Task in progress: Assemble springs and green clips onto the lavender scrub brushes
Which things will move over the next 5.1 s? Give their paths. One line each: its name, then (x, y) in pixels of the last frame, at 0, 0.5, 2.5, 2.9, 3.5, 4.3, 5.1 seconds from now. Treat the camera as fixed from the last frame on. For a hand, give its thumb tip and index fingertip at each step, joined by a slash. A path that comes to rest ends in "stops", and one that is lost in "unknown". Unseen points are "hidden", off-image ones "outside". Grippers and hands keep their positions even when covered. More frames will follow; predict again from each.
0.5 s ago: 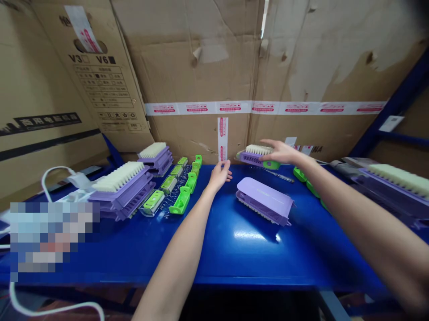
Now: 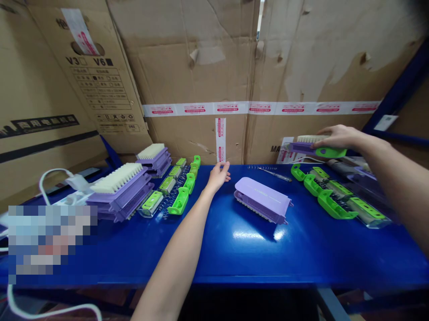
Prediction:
lavender scrub brush with green clip fitted: (316, 148) (335, 158) (332, 168) (334, 168) (338, 170) stops
lavender scrub brush: (262, 200) (262, 200) (262, 200) (262, 200) (262, 200) (238, 172) (237, 171)
right hand: (310, 145)/(317, 136) (326, 155)/(342, 149) (324, 168)/(334, 161) unknown

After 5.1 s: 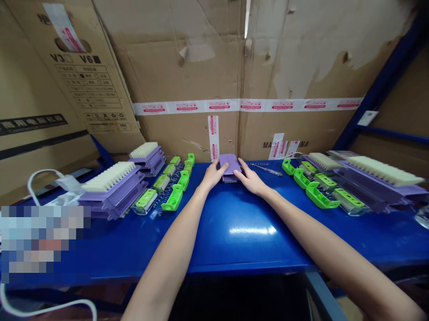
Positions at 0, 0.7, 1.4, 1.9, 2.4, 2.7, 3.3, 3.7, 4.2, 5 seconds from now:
left hand: (228, 164)/(227, 157) (228, 164)/(227, 158) (228, 164)/(225, 157) (227, 164)/(226, 159) (234, 173)/(227, 161) (234, 172)/(227, 160) (231, 168)/(223, 160) (231, 164)/(225, 165) (232, 166)/(227, 169) (232, 167)/(222, 159)
right hand: (234, 171)/(237, 157) (234, 171)/(237, 158) (234, 171)/(237, 158) (236, 169)/(238, 158) (252, 164)/(250, 157) (248, 171)/(247, 160) (249, 169)/(247, 158) (247, 164)/(245, 156) (245, 164)/(245, 154) (249, 164)/(246, 158)

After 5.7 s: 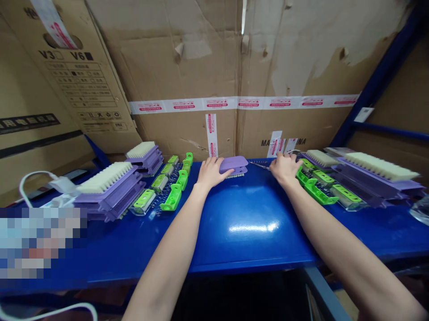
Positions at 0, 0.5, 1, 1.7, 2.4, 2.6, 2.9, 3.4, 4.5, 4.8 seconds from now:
lavender scrub brush: (227, 167) (227, 166) (227, 167) (225, 165) (225, 165) (225, 165) (226, 164) (227, 166) (236, 170) (235, 169)
green plastic clip: (288, 159) (288, 161) (281, 161) (250, 170) (250, 174) (247, 178) (244, 177) (252, 169) (256, 173) (254, 173)
left hand: (233, 170)/(224, 160) (233, 170)/(224, 160) (233, 170)/(225, 160) (229, 168)/(221, 159) (230, 168)/(221, 158) (229, 168)/(221, 159) (230, 168)/(222, 159) (231, 169)/(224, 159) (234, 174)/(237, 166) (238, 174)/(235, 166)
right hand: (276, 160)/(277, 157) (281, 167)/(281, 165) (280, 165)/(277, 159) (255, 173)/(247, 167) (248, 180)/(247, 165) (244, 184)/(242, 169) (239, 180)/(241, 166) (250, 163)/(253, 161) (255, 160)/(255, 162) (255, 159)/(255, 161)

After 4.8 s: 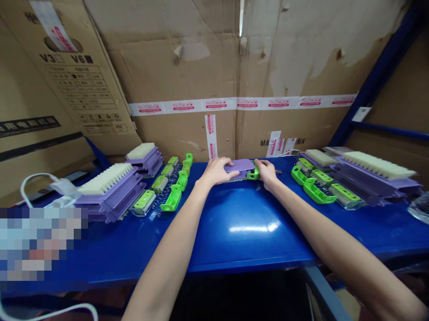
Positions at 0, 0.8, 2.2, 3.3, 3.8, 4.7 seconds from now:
lavender scrub brush: (235, 169) (231, 170) (231, 172) (228, 174) stops
left hand: (238, 174)/(234, 166) (247, 182)/(233, 164) (245, 185)/(233, 165) (247, 187)/(234, 166) (245, 188)/(238, 169) (248, 191)/(240, 169)
right hand: (254, 159)/(254, 161) (249, 161)/(249, 161) (247, 161)/(241, 162) (250, 162)/(245, 162) (245, 166)/(239, 166) (245, 166)/(241, 167)

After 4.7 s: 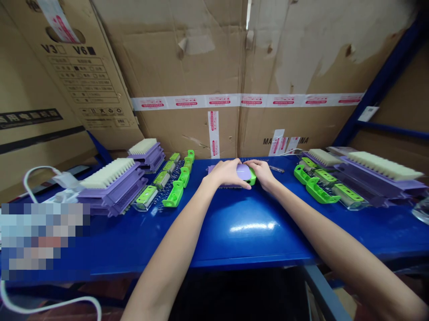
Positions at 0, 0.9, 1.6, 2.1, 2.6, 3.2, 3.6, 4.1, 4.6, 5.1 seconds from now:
green plastic clip: (252, 176) (246, 171) (243, 174) (243, 170) (249, 170) (247, 172) (246, 172) (247, 173) stops
left hand: (251, 189)/(243, 167) (242, 183)/(241, 160) (244, 184)/(240, 159) (245, 182)/(239, 163) (239, 175)/(227, 158) (238, 176)/(225, 159) (238, 176)/(225, 160) (239, 176)/(227, 159) stops
right hand: (248, 164)/(243, 165) (242, 162)/(239, 166) (239, 162)/(237, 167) (237, 166)/(236, 163) (248, 161)/(246, 163) (245, 160)/(253, 154) (243, 161)/(255, 153) (243, 162)/(252, 153) (244, 165)/(246, 154) (244, 164)/(246, 154)

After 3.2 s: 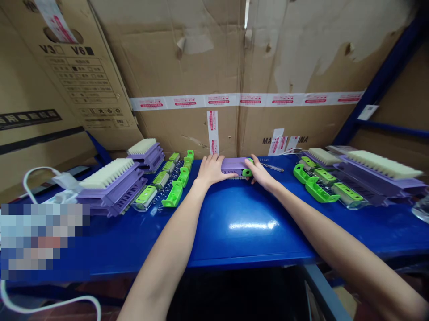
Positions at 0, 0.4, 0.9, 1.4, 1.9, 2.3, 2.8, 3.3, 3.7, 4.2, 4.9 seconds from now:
green plastic clip: (247, 171) (245, 172) (246, 172) (248, 175) (248, 174) (249, 174) (249, 174) (249, 175) (248, 175) (241, 176) (236, 185)
left hand: (237, 176)/(224, 159) (237, 176)/(224, 160) (239, 175)/(226, 158) (239, 177)/(229, 159) (239, 177)/(229, 158) (240, 176)/(229, 159) (240, 176)/(229, 159) (240, 176)/(229, 158) (245, 173)/(232, 163) (247, 163)/(232, 165) (238, 168)/(237, 164)
right hand: (244, 160)/(252, 154) (242, 161)/(254, 153) (242, 162)/(251, 152) (243, 165)/(245, 154) (243, 163)/(245, 153) (243, 163)/(244, 155) (244, 163)/(243, 156) (244, 163)/(243, 157) (243, 163)/(243, 157) (244, 161)/(241, 159) (246, 159)/(240, 159)

